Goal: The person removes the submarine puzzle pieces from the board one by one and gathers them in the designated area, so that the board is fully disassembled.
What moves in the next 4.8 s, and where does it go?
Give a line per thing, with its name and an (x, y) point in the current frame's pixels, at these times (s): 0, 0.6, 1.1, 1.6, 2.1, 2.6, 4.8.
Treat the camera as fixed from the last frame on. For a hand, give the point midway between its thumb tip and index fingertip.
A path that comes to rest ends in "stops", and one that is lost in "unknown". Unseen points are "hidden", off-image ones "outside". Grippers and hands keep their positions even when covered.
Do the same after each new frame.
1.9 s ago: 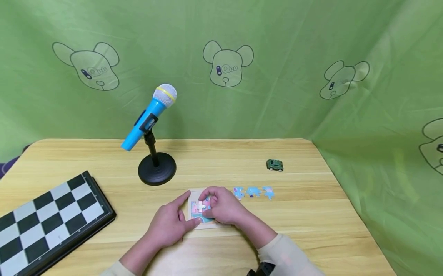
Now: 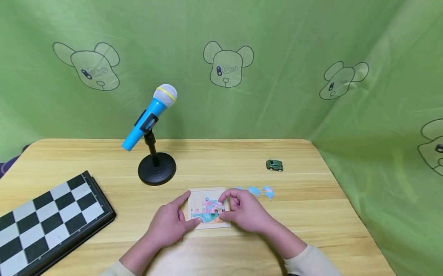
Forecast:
pink and blue submarine tail puzzle piece: (215, 206) (238, 207) stops
right hand: (229, 208) (249, 207) (254, 208) (254, 208) (250, 206) (231, 206) (218, 208)

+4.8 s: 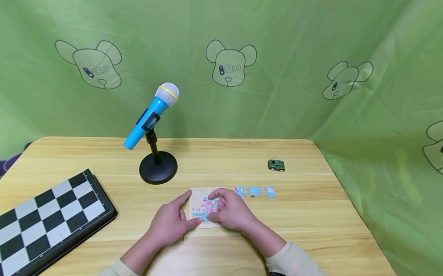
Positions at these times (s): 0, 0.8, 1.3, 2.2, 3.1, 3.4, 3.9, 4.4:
pink submarine center puzzle piece: (208, 205) (206, 206) (206, 205) (234, 206) (254, 212) (254, 213) (257, 214) (258, 208)
right hand: (219, 208) (219, 208) (219, 208) (246, 206) (268, 209) (267, 212) (269, 214) (270, 208)

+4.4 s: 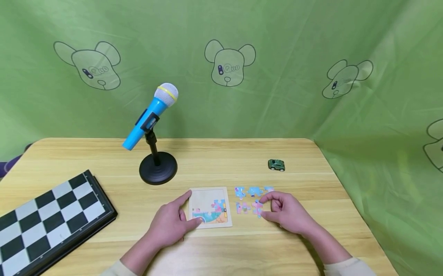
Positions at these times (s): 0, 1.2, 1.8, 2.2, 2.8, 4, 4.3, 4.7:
right hand: (270, 208) (257, 210) (232, 208) (226, 208) stops

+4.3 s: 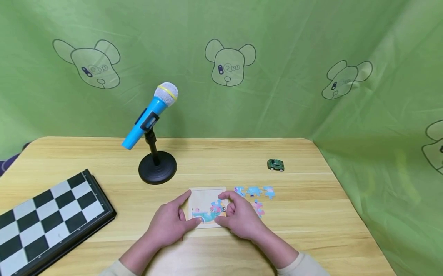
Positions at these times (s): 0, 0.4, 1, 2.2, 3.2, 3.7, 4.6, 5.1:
blue and pink submarine nose puzzle piece: (217, 207) (215, 209) (213, 210) (217, 209) (261, 206) (271, 205) stops
right hand: (228, 208) (228, 210) (228, 210) (232, 210) (276, 206) (284, 204) (286, 206) (274, 202)

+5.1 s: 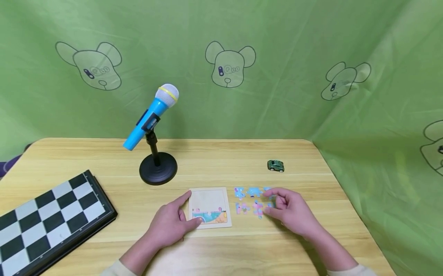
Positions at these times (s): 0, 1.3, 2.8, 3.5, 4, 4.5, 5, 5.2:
right hand: (274, 202) (214, 210) (211, 215) (211, 211) (211, 214) (211, 212) stops

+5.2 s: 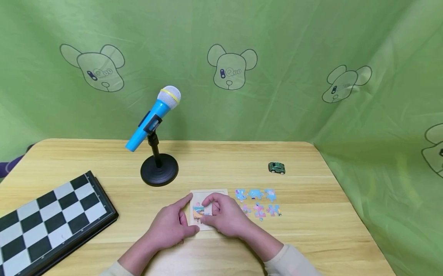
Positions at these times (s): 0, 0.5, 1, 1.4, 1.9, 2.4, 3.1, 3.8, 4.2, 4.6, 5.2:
blue and orange corner puzzle piece with white arc: (199, 212) (214, 215) (235, 223) (242, 228) (245, 234) hidden hidden hidden hidden hidden hidden
right hand: (213, 212) (226, 215) (248, 222) (254, 228) (257, 233) (244, 219) (228, 216) (227, 218) stops

